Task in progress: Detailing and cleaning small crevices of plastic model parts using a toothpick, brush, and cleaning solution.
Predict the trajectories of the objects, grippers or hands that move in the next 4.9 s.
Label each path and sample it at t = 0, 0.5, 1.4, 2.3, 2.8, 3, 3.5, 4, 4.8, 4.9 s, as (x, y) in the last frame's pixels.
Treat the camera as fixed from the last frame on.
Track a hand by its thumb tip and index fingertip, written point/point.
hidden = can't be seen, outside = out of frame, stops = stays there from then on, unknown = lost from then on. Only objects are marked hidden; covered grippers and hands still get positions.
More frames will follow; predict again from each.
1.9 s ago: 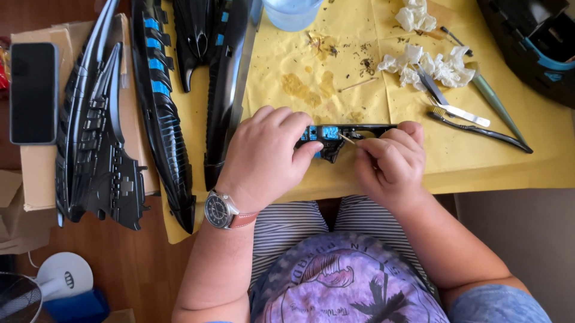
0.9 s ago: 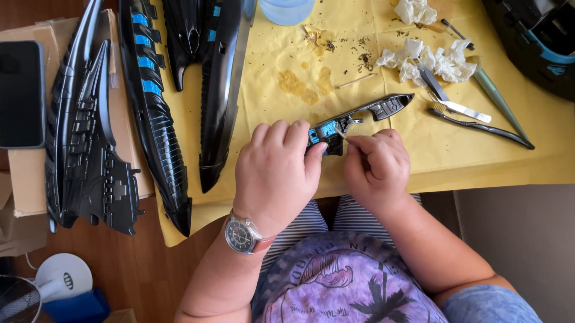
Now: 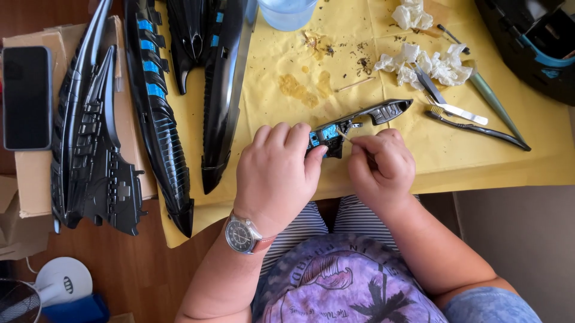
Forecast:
left hand: (321, 148)/(302, 146) (323, 149)/(304, 146) (324, 150)/(304, 146) (320, 152)/(314, 130) stops

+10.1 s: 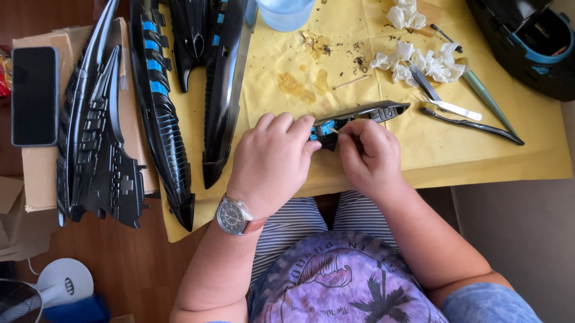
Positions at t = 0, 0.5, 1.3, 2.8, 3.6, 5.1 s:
narrow black model part with blue detail: (328, 128) (328, 128) (331, 118) (335, 114) (335, 115) (321, 122)
long wooden toothpick: (336, 131) (338, 130) hidden (341, 131) (341, 127) outside
left hand: (316, 144)/(310, 122) (316, 144)/(309, 122) (325, 140)/(316, 115) (336, 135)/(315, 115) (335, 137)/(315, 115) (315, 137)/(305, 131)
right hand: (346, 134)/(346, 137) (348, 134)/(347, 135) (361, 134)/(366, 120) (350, 136)/(348, 134) (350, 132)/(347, 130) outside

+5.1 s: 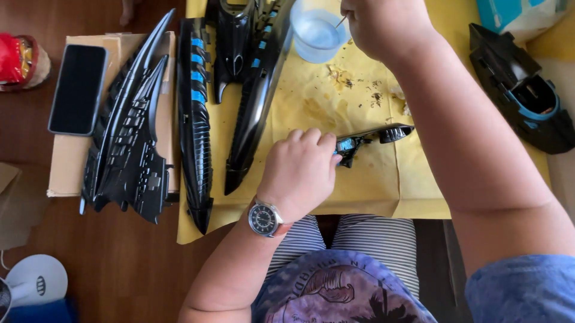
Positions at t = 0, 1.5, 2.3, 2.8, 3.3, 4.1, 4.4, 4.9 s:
long wooden toothpick: (341, 22) (357, 148) (357, 148) (362, 153) (359, 156) hidden hidden hidden
left hand: (336, 158)/(327, 151) (339, 159)/(330, 141) (338, 160)/(329, 140) (342, 158)/(328, 143) (346, 159)/(329, 146) (341, 160)/(327, 154) stops
right hand: (370, 17)/(372, 22) (363, 147)/(364, 147) (363, 144)/(363, 144) (367, 155)/(372, 154) (373, 165)/(369, 164) (379, 157)/(377, 156) (374, 150)/(374, 146) (369, 145)/(359, 142)

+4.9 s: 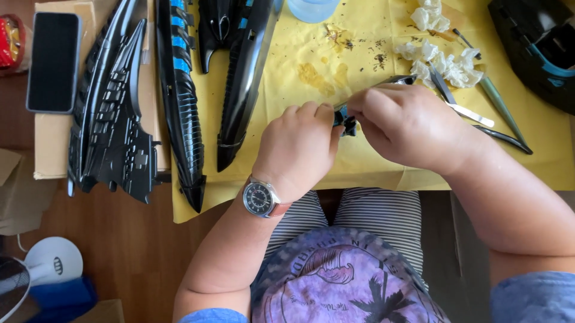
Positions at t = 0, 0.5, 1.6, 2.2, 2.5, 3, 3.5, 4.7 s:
long wooden toothpick: hidden (393, 100) (364, 131) (372, 134) (374, 136) (376, 135) (377, 135) (374, 140)
right hand: (369, 111)/(358, 108) (384, 99)/(458, 42) (357, 122)/(357, 123) (356, 123)/(356, 123) (357, 125)/(356, 123) (359, 125)/(359, 125) (358, 124)/(358, 124) (355, 124)/(354, 123)

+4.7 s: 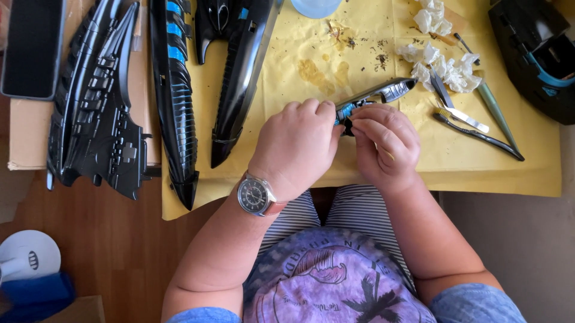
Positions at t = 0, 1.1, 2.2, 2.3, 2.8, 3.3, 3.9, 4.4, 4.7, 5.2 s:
narrow black model part with blue detail: (343, 110) (344, 110) (352, 118) (352, 119) (352, 119) (352, 112) (351, 106) stops
long wooden toothpick: (376, 142) (378, 139) (414, 121) (408, 128) (386, 132) (374, 130) (371, 113) stops
left hand: (339, 128)/(326, 125) (340, 129)/(328, 111) (343, 136)/(330, 112) (343, 138)/(332, 113) (345, 137)/(333, 114) (338, 122)/(337, 100) (358, 134)/(334, 103) stops
right hand: (358, 124)/(356, 123) (353, 123)/(354, 124) (417, 123)/(416, 121) (411, 130)/(407, 128) (384, 133)/(379, 131) (388, 129)/(388, 130) (388, 121)/(382, 118) (384, 118)/(380, 116) stops

